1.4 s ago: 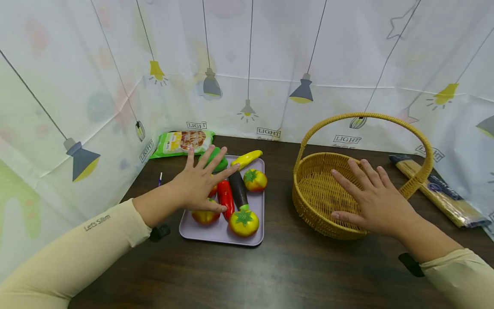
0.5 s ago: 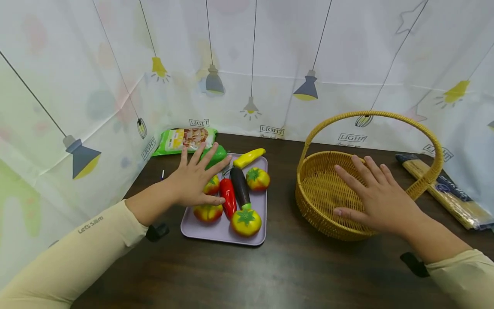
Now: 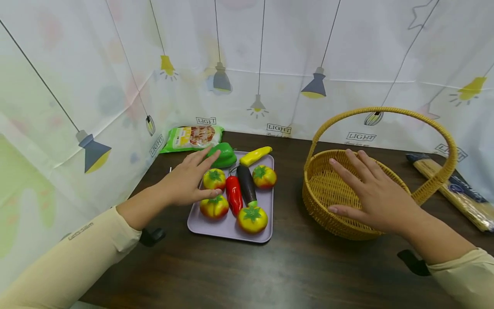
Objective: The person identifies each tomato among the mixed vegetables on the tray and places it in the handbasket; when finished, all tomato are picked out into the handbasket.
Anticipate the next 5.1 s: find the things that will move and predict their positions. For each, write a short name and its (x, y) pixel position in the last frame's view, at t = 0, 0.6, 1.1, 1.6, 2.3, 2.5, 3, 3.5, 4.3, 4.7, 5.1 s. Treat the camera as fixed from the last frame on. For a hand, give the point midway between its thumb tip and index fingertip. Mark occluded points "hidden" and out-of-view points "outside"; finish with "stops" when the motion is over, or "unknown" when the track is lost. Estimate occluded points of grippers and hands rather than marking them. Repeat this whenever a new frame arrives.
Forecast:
yellow-red tomato: (252, 219) (252, 219) (252, 219) (252, 219) (252, 219) (252, 219) (252, 219) (252, 219) (255, 218) (267, 207) (285, 188)
left hand: (230, 171) (209, 172) (208, 187) (209, 194) stops
right hand: (340, 185) (321, 189) (304, 191) (288, 196) (266, 209) (261, 213) (255, 217) (255, 217) (258, 217) (270, 207) (287, 190)

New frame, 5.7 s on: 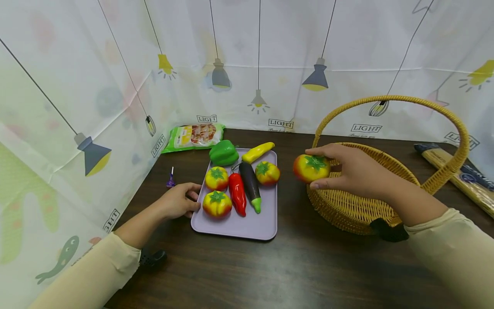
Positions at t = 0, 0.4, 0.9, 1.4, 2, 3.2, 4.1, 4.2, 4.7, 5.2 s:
yellow-red tomato: (312, 168) (328, 158) (339, 154) (341, 155) (344, 159) (344, 165) stops
right hand: (315, 169) (332, 158) (341, 154) (343, 154) (346, 157) (346, 163) (346, 161) (347, 159) (344, 151) (334, 155)

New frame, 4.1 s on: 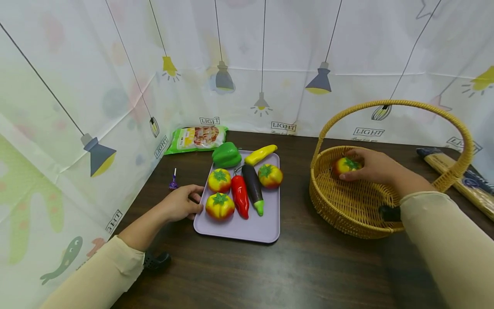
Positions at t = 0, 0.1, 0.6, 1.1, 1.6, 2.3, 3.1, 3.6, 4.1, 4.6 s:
right hand: (348, 164) (350, 162) (348, 154) (338, 158) (329, 167) (309, 175) (285, 177) (278, 176) (275, 174) (272, 173)

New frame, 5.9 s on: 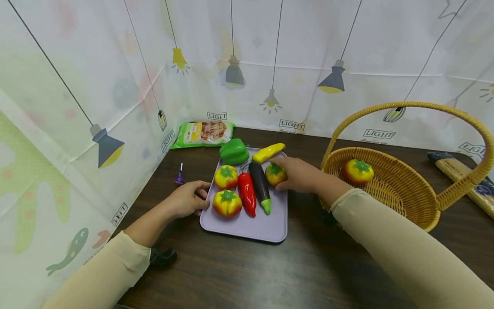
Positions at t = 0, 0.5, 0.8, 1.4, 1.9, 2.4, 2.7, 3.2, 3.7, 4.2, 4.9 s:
yellow-red tomato: (276, 174) (283, 171) (288, 169) (301, 168) (316, 170) (326, 171) (332, 173) (346, 171) (349, 164) (344, 165) (341, 176)
right hand: (280, 174) (286, 171) (291, 170) (302, 168) (315, 170) (326, 171) (332, 172) (344, 169) (348, 162) (344, 164) (339, 175)

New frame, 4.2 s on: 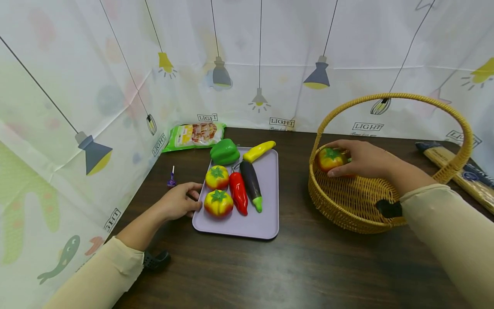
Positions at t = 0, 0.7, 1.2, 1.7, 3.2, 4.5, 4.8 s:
yellow-red tomato: (330, 160) (328, 170) stops
right hand: (332, 159) (328, 170) (328, 170) (327, 170) (330, 165) (310, 175) (305, 176)

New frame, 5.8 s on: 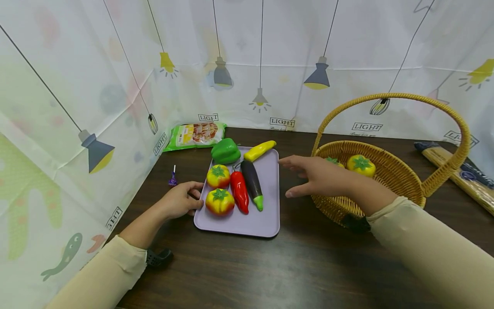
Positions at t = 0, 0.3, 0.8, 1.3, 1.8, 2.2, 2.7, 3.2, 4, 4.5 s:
right hand: (289, 178) (281, 181) (272, 185) (264, 188) (250, 192) (241, 195) (234, 199) (231, 198) (227, 201) (231, 198)

